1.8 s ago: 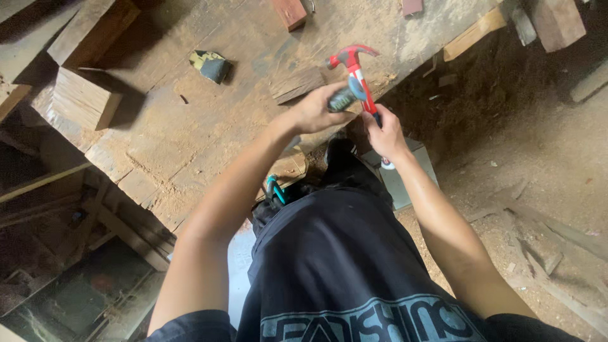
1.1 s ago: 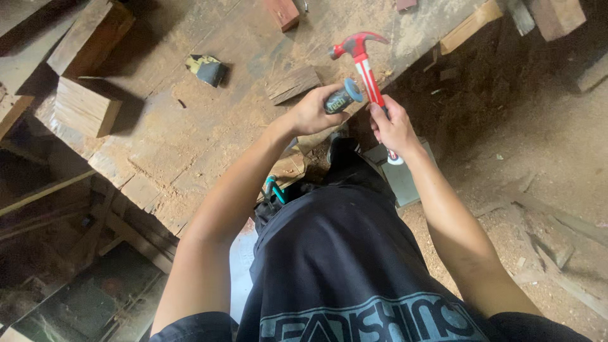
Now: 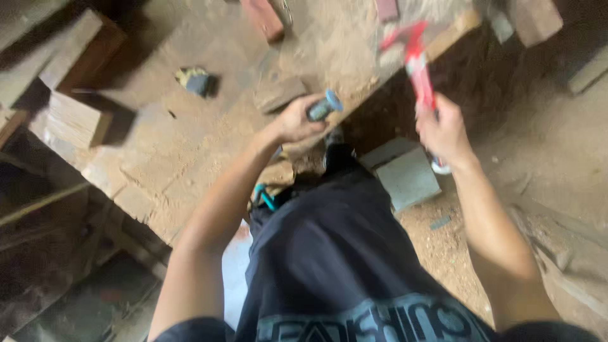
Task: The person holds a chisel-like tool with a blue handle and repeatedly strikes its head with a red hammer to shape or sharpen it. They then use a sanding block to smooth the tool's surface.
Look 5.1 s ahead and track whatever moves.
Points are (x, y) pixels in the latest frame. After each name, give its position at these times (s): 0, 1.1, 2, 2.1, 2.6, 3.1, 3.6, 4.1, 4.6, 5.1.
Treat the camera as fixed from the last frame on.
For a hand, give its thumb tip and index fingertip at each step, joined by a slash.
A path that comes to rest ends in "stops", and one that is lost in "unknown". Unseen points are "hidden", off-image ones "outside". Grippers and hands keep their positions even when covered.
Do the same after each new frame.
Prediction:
red claw hammer: (425, 90) (407, 97) (399, 92) (390, 96) (393, 103) (417, 79) (401, 90) (377, 105) (401, 83) (403, 76)
chisel with blue and black handle: (315, 112) (311, 109) (311, 104) (311, 103) (311, 103) (309, 104) (307, 103) (307, 105) (305, 100) (303, 100)
left hand: (327, 125)/(338, 100) (323, 122)/(331, 100) (322, 117)/(328, 94) (323, 117)/(327, 96) (322, 121)/(328, 101) (321, 117)/(328, 97) (319, 117)/(325, 97) stops
right hand: (418, 104)/(417, 115) (401, 114)/(396, 124) (393, 109)/(388, 125) (393, 111)/(388, 123) (386, 130)/(395, 127) (401, 100)/(409, 105) (385, 116)/(392, 107) (375, 125)/(382, 122) (388, 109)/(391, 110) (388, 108)/(395, 112)

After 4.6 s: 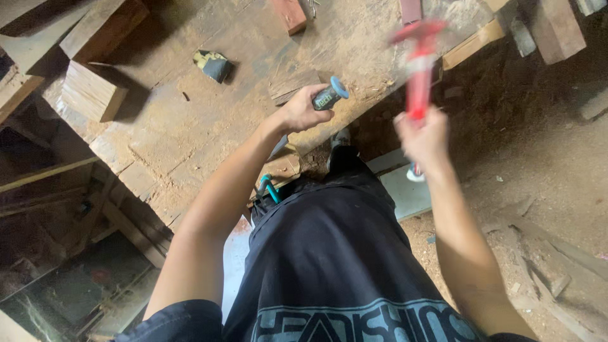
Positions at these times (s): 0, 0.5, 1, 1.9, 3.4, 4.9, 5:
red claw hammer: (418, 93) (421, 87) (410, 97) (399, 108) (392, 106) (398, 100) (396, 99)
right hand: (402, 117)/(404, 119) (402, 116)/(409, 121) (399, 126)/(407, 120) (385, 132)/(393, 135) (378, 130)/(387, 132) (386, 125)/(395, 130) (385, 124)/(394, 129)

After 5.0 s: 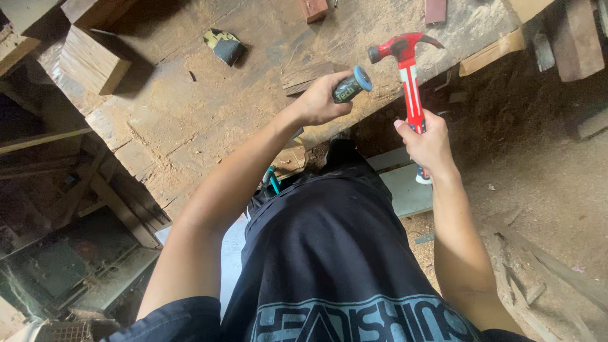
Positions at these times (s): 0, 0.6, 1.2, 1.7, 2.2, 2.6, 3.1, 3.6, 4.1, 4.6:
red claw hammer: (412, 98) (423, 94) (416, 85) (412, 95) (404, 97) (408, 99) (426, 87) (414, 93) (406, 100) (419, 96)
left hand: (348, 107)/(363, 84) (346, 104)/(360, 82) (343, 100)/(355, 72) (341, 98)/(355, 73) (344, 102)/(356, 82) (342, 100)/(352, 78) (343, 101)/(353, 79) (342, 102)/(354, 81) (342, 102)/(355, 83) (344, 107)/(357, 89)
right hand: (398, 122)/(405, 128) (403, 121)/(409, 126) (402, 110)/(411, 110) (408, 115)/(412, 111) (397, 119)/(405, 118) (399, 122)/(409, 123) (408, 112)/(414, 114) (399, 118)/(406, 120) (397, 122)/(405, 122) (408, 118)/(412, 118)

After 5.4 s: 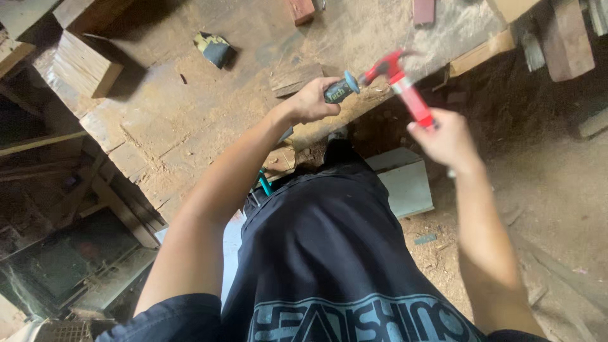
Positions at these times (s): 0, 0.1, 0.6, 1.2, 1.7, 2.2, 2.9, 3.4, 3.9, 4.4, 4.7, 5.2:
red claw hammer: (415, 105) (443, 91) (398, 111) (409, 104) (412, 104) (400, 118) (420, 99) (399, 118) (435, 107) (414, 117) (395, 115) (414, 110)
chisel with blue and black handle: (332, 94) (330, 97) (331, 95) (326, 93) (329, 96) (334, 98) (328, 97) (335, 98) (330, 101) (325, 100) (330, 106) (341, 99)
right hand: (411, 129)/(415, 122) (423, 114)/(431, 120) (395, 130)/(400, 127) (399, 122)/(404, 125) (398, 129)/(405, 132) (394, 138)/(402, 139) (406, 126)/(412, 129) (388, 139)/(399, 141) (414, 129)/(421, 133) (397, 137)/(402, 138) (382, 138)/(389, 142) (394, 132)/(404, 137)

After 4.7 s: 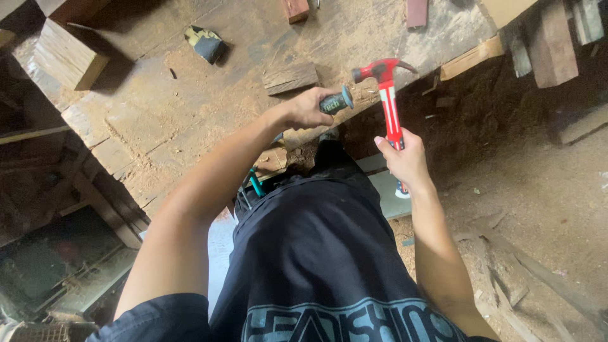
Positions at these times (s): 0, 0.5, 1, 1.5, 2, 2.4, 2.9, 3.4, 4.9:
red claw hammer: (391, 117) (410, 112) (412, 121) (395, 129) (418, 114) (394, 126) (392, 129) (411, 123) (420, 112)
chisel with blue and black handle: (327, 105) (337, 99) (334, 105) (330, 105) (325, 103) (330, 104) (326, 106) (324, 110) (331, 95)
left hand: (331, 122)/(352, 96) (340, 117)/(355, 99) (338, 120)/(352, 103) (332, 123)/(348, 105) (328, 121)/(344, 105) (331, 122)/(343, 109) (328, 122)/(342, 107) (326, 124)/(342, 107) (337, 112)/(354, 92)
right hand: (377, 139)/(385, 143) (390, 134)/(399, 139) (392, 139)/(399, 142) (389, 152)/(396, 154) (397, 140)/(404, 147) (386, 147)/(396, 152) (384, 154)/(392, 155) (396, 149)/(402, 148) (399, 131)/(408, 136)

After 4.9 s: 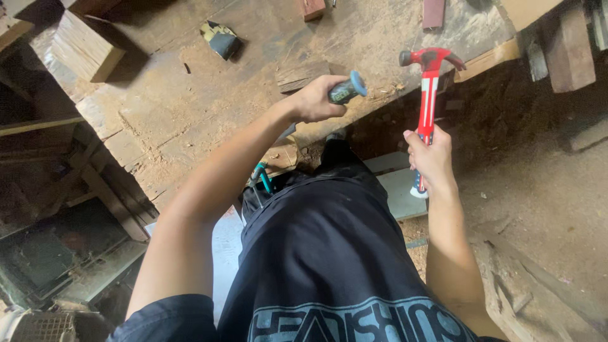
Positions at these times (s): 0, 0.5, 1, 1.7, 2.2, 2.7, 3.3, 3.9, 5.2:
red claw hammer: (427, 113) (423, 113) (409, 120) (441, 104) (403, 122) (453, 94) (430, 109) (444, 108) (438, 105)
chisel with blue and black handle: (337, 94) (341, 96) (339, 99) (335, 98) (330, 92) (343, 92) (343, 100) (347, 107) (341, 96)
right hand: (405, 132)/(414, 136) (403, 135)/(411, 139) (397, 141)/(406, 146) (411, 133)/(419, 136) (392, 142)/(402, 146) (424, 117)/(433, 123) (409, 131)/(418, 136) (423, 127)/(431, 134) (415, 135)/(422, 141)

